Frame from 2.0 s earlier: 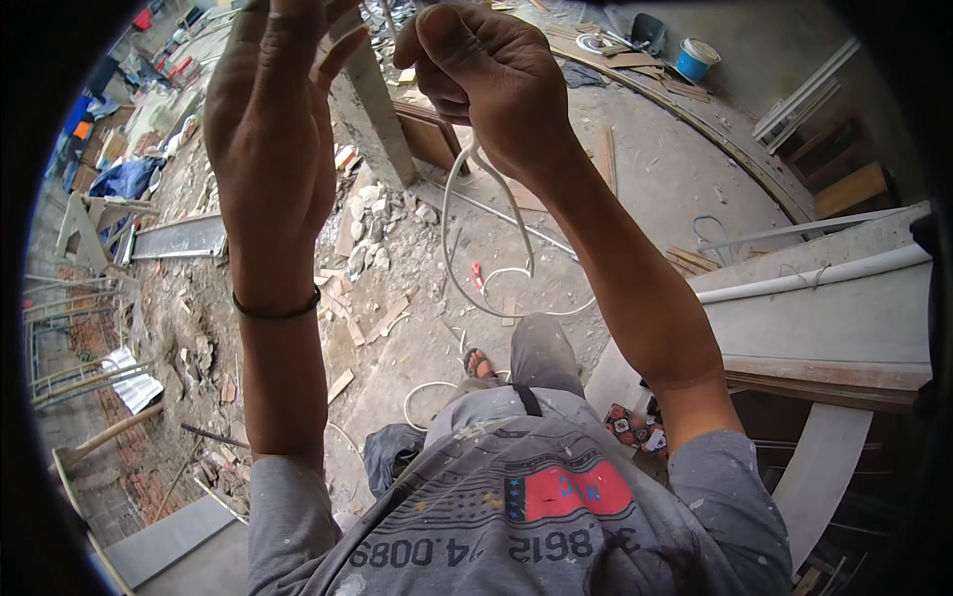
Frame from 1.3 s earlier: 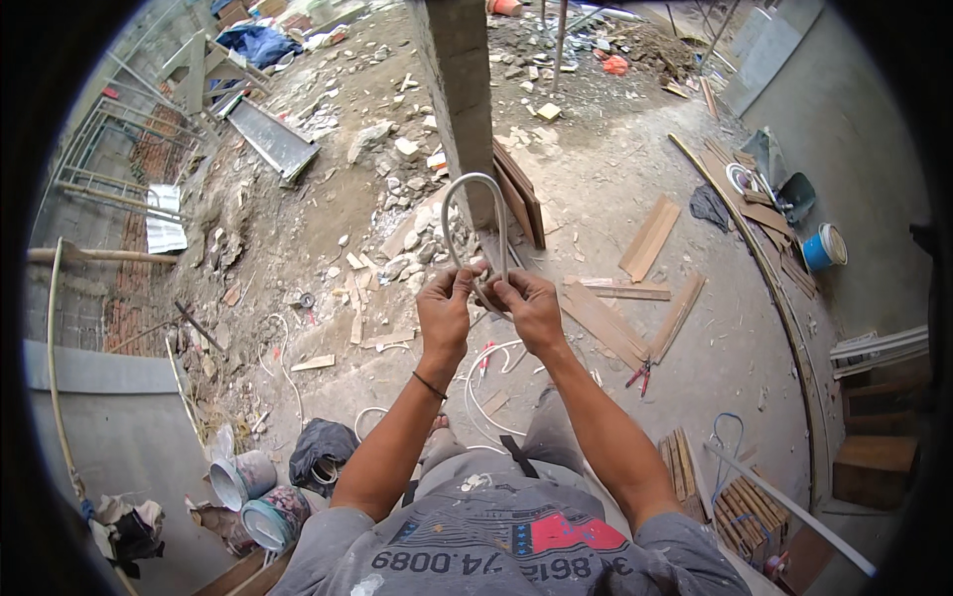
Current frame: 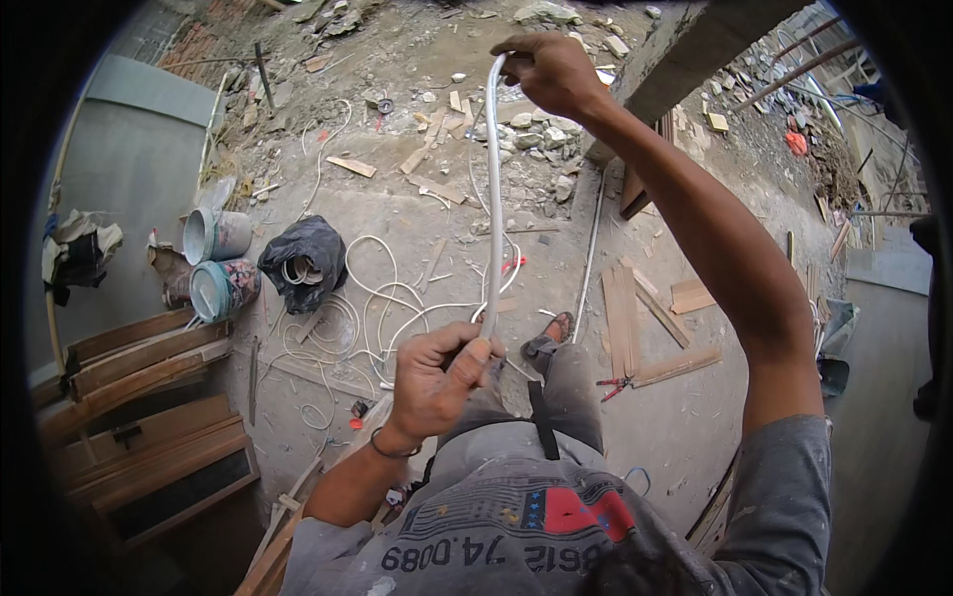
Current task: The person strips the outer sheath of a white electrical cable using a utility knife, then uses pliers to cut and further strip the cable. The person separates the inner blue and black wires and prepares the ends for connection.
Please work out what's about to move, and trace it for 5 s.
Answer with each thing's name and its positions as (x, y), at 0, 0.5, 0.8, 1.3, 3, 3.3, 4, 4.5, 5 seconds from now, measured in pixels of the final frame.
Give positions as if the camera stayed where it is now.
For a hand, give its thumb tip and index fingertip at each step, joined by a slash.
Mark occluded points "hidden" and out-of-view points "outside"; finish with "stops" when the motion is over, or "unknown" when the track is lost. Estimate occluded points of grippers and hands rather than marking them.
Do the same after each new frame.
white electrical cable: (494, 201) (424, 163) (405, 178) (496, 161) (377, 205) (429, 240) (528, 277) (514, 282) (510, 279)
left hand: (484, 346)/(498, 352) (331, 215)/(339, 207) (363, 229)/(367, 216) (443, 245)/(416, 245) (116, 364)/(112, 364) (353, 316)/(352, 309) (506, 305)/(507, 303) (496, 295)/(498, 293) (495, 288)/(493, 288)
right hand: (500, 61)/(492, 54) (542, 215)/(525, 197) (503, 250)/(493, 250) (458, 203)/(467, 222) unknown

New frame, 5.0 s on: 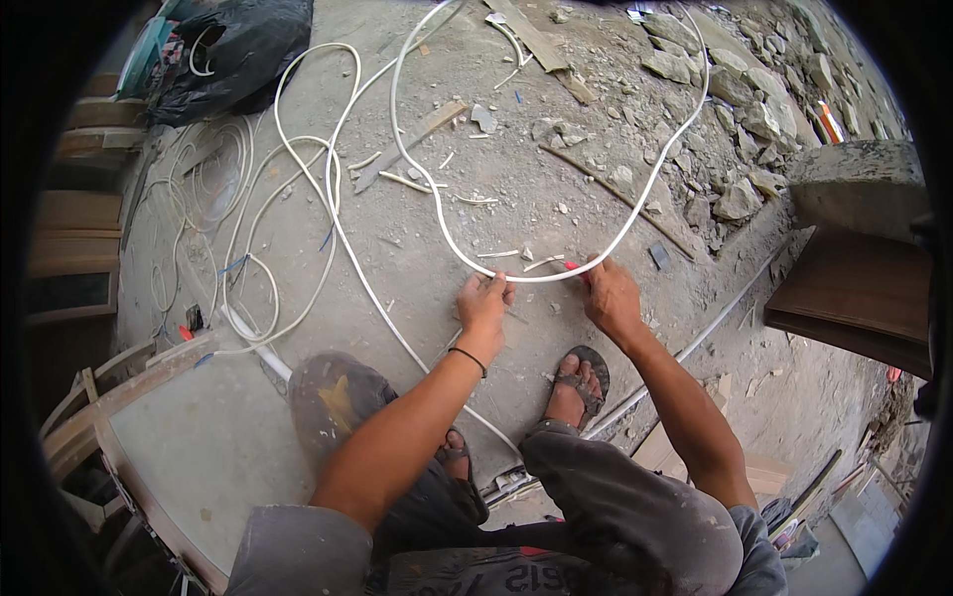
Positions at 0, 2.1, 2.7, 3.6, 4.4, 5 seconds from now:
white electrical cable: (543, 279) (532, 240) (532, 238) (548, 247) (566, 258) (578, 263)
left hand: (502, 276)/(498, 272) (526, 230)/(510, 223) stops
right hand: (589, 285)/(594, 270) (545, 248)/(554, 249) (548, 250)/(556, 253) (579, 271)/(583, 266) (601, 275)/(605, 275) (616, 278)/(621, 277)

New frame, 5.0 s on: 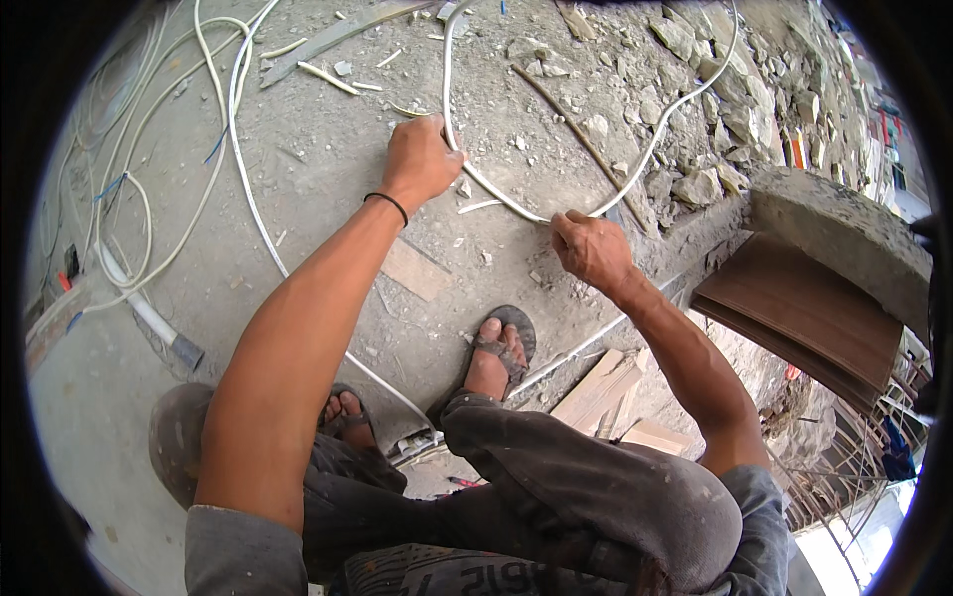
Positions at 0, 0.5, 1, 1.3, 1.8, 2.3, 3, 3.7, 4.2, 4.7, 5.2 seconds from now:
white electrical cable: (521, 210) (535, 217) (547, 220) (534, 217) (595, 270) (595, 303) (587, 305) (575, 295) (563, 292) (566, 301) (590, 294)
red utility knife: hidden hidden hidden (583, 266) (693, 365) stops
left hand: (461, 155)/(446, 148) (461, 155)/(448, 145) (458, 154)/(444, 143) (448, 157)/(434, 145) (570, 256)/(544, 223) (590, 340)/(561, 349) (591, 335)/(562, 349) (567, 317)/(540, 316) (535, 326)/(516, 311) (566, 319)/(546, 311) (597, 325)/(567, 336)
right hand: (561, 234)/(567, 235) (581, 237)/(583, 230) (599, 263)/(600, 255) (564, 268)/(575, 260) (600, 259)/(594, 250) (596, 315)/(592, 311) (603, 306)/(596, 299) (587, 306)/(572, 308) (568, 302)/(557, 311) (590, 287)/(580, 292) (612, 282)/(600, 288)

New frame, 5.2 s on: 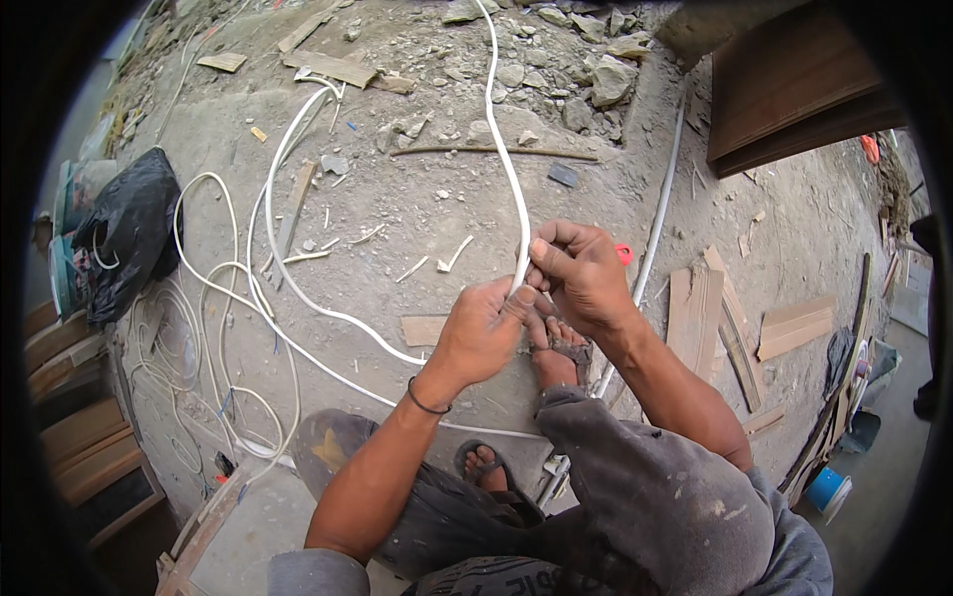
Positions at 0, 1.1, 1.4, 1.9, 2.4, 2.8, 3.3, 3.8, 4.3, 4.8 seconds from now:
white electrical cable: (523, 265) (494, 251) (491, 267) (479, 258) (466, 257) (471, 251) (506, 220) (567, 180) (588, 204) (550, 220)
left hand: (537, 284)/(545, 306) (491, 247)/(509, 242) (478, 235)/(496, 224) (469, 237)/(479, 228) (447, 233)/(468, 224) (447, 233)/(468, 225) (487, 190)/(508, 188) (568, 175)/(585, 180) (597, 215)/(597, 224) (550, 189)/(563, 204)
right hand: (531, 242)/(528, 254) (506, 263)/(503, 286) (496, 273)/(497, 289) (492, 276)/(491, 270) (476, 278)/(486, 274) (469, 275)/(479, 269) (523, 235)/(516, 243) (585, 210)/(583, 235) (585, 220)/(569, 234) (563, 250)/(561, 260)

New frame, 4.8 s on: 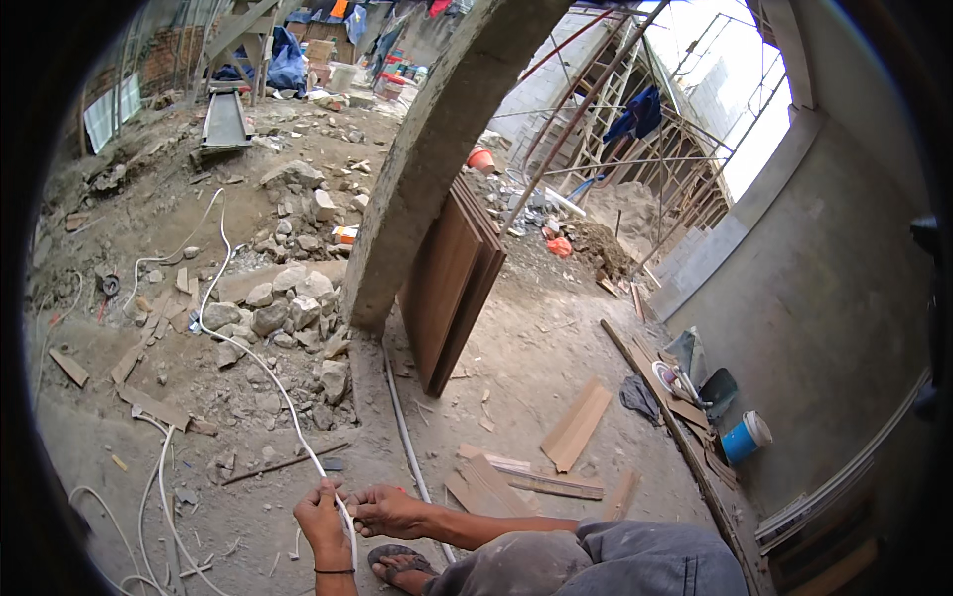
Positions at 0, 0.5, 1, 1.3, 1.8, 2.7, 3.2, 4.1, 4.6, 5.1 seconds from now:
white electrical cable: (334, 495) (339, 476) (335, 495) (317, 497) (297, 501) (291, 497) (303, 509) (314, 510) (327, 544) (276, 528)
left hand: (324, 478)/(337, 482) (341, 484)/(348, 491) (325, 478)/(340, 484) (301, 477)/(316, 481) (270, 473)/(282, 476) (251, 459)/(266, 454) (289, 487)/(300, 484) (330, 519)/(310, 504) (326, 551)/(342, 560) (260, 537)/(279, 549)
right hand: (349, 508)/(352, 514) (351, 517)/(347, 517) (352, 507)/(345, 510) (324, 511)/(336, 522) (315, 521)/(331, 515) (315, 516)/(307, 508) (311, 517)/(303, 523) (304, 499)/(310, 503) (331, 546)/(346, 557) (325, 540)/(328, 552)

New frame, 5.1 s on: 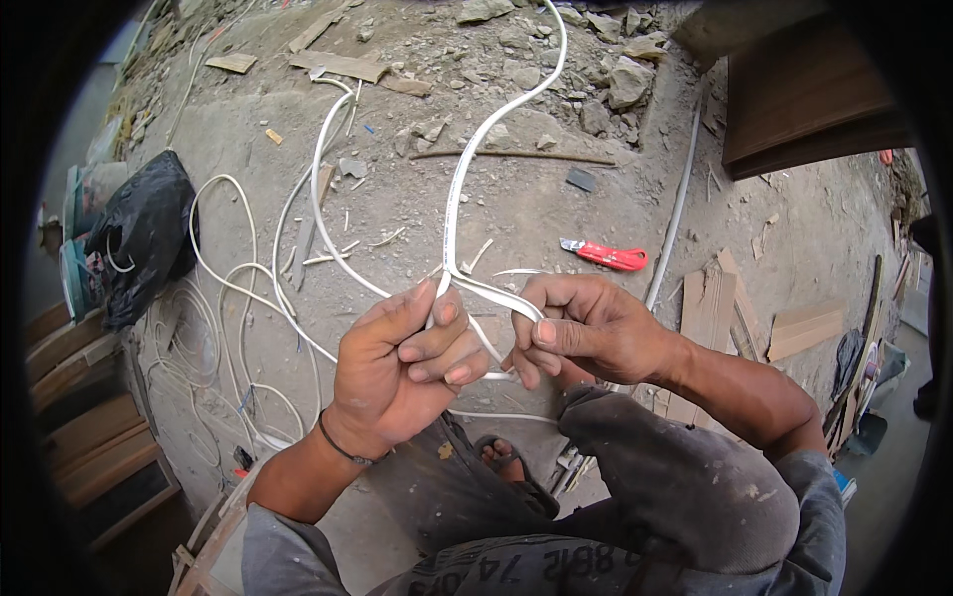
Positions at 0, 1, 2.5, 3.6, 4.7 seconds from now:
white electrical cable: (451, 274) (484, 198) (501, 169) (494, 285) (485, 284)
left hand: (414, 277)/(436, 315) (424, 278)/(429, 272) (538, 328)/(544, 283) (474, 435)/(479, 462) (483, 307)/(475, 297)
right hand: (528, 330)/(518, 345) (553, 308)/(513, 321) (650, 223)/(608, 207) (558, 391)/(575, 432) (561, 273)/(562, 270)

